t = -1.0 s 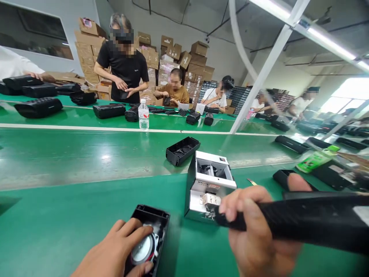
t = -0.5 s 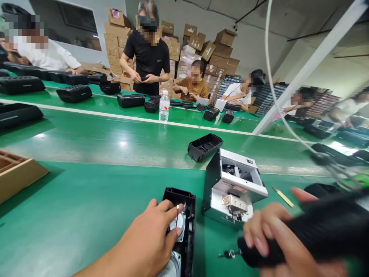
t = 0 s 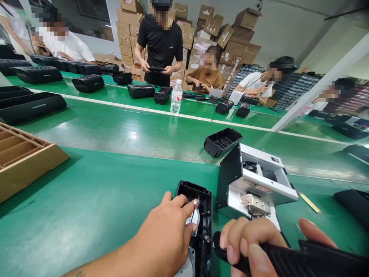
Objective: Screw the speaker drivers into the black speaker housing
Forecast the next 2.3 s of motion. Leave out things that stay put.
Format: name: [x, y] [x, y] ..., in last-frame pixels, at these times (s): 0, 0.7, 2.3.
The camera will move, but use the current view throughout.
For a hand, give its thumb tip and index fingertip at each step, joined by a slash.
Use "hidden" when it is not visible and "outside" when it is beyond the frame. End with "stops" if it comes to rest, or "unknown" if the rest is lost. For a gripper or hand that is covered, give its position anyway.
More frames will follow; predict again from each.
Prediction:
black electric screwdriver: [297, 262] [294, 265] [330, 266]
right hand: [252, 242]/[242, 256] [224, 236]/[256, 227] [263, 228]/[309, 202]

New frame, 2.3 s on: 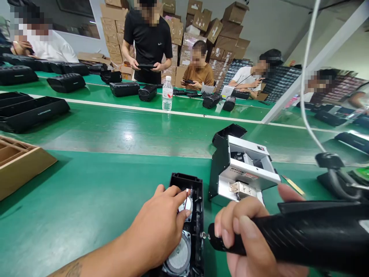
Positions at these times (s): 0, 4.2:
left hand: [184, 208]/[190, 194] [179, 194]/[180, 183]

